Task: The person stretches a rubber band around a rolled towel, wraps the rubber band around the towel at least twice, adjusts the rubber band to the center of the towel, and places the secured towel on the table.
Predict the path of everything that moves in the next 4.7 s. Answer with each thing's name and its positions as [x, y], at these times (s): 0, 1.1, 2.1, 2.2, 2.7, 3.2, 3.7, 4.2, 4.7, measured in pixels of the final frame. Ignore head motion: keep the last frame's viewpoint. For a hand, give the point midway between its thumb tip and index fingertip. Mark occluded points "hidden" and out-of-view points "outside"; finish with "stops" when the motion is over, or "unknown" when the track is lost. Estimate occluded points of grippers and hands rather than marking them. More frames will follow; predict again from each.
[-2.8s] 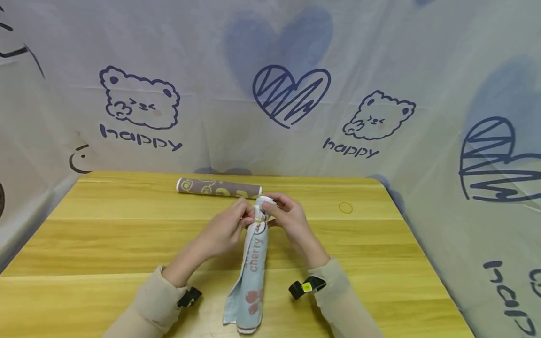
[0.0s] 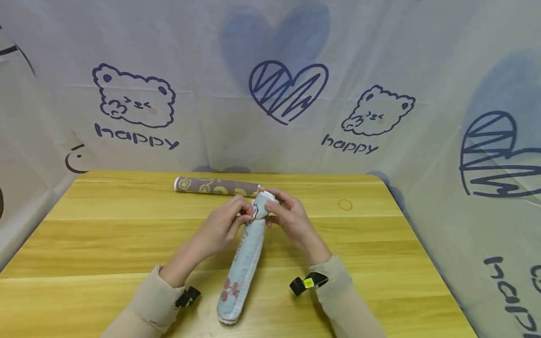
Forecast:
pink and light blue rolled cherry towel: [247, 254] [247, 256] [260, 257] [254, 258] [247, 251] [247, 251] [246, 255] [245, 255] [251, 254]

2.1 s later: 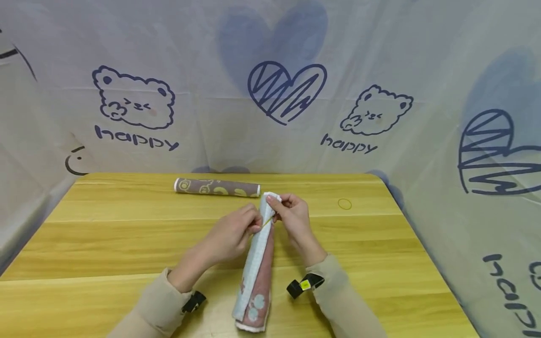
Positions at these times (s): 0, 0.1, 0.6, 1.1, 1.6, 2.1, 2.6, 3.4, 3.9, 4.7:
pink and light blue rolled cherry towel: [260, 257] [254, 258] [248, 251] [247, 251] [246, 255] [246, 255] [251, 254] [247, 250] [246, 251] [257, 249]
yellow rubber band: [266, 223] [262, 223] [257, 217] [260, 215] [259, 219] [257, 219] [259, 221] [258, 218] [259, 219] [263, 222]
left hand: [258, 223] [256, 220] [250, 215] [253, 213] [253, 215] [252, 217] [253, 218] [250, 211] [250, 212] [257, 221]

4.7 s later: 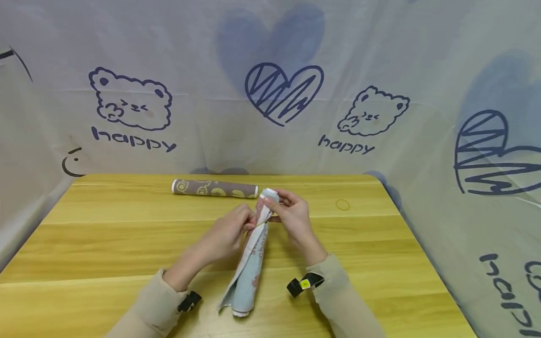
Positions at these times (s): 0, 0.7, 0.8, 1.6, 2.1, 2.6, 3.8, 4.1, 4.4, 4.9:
pink and light blue rolled cherry towel: [254, 250] [250, 248] [249, 248] [245, 248] [255, 248] [243, 244] [250, 246] [251, 246] [262, 246] [249, 245]
left hand: [254, 223] [246, 214] [248, 215] [251, 215] [254, 222] [245, 216] [255, 217] [254, 218] [258, 227] [249, 220]

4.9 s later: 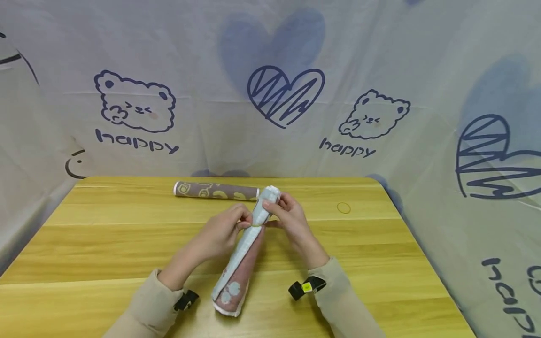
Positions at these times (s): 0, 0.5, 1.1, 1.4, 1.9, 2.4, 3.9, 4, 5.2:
pink and light blue rolled cherry towel: [249, 247] [250, 242] [249, 239] [248, 239] [266, 243] [248, 239] [255, 238] [256, 238] [261, 236]
yellow rubber band: [257, 225] [256, 223] [260, 218] [259, 220] [270, 229] [254, 222] [264, 225] stops
left hand: [250, 221] [249, 218] [251, 214] [254, 215] [262, 226] [248, 219] [257, 219] stops

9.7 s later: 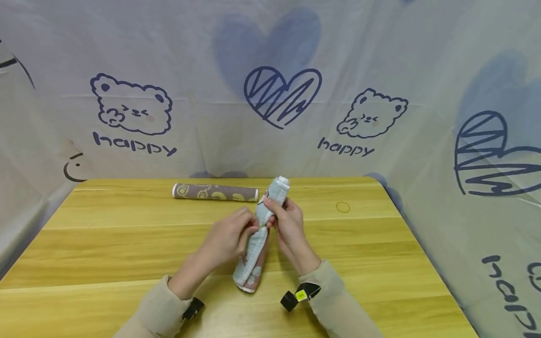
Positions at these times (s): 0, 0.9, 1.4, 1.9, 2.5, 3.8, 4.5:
pink and light blue rolled cherry towel: [260, 235] [255, 234] [256, 237] [261, 239] [255, 235] [248, 262] [222, 258]
yellow rubber band: [263, 226] [257, 225] [259, 227] [262, 228] [256, 227] [245, 264] [219, 257]
left hand: [257, 225] [249, 223] [251, 222] [256, 224] [251, 222] [226, 251] [194, 247]
right hand: [265, 197] [265, 196] [261, 199] [261, 201] [260, 198] [251, 254] [256, 250]

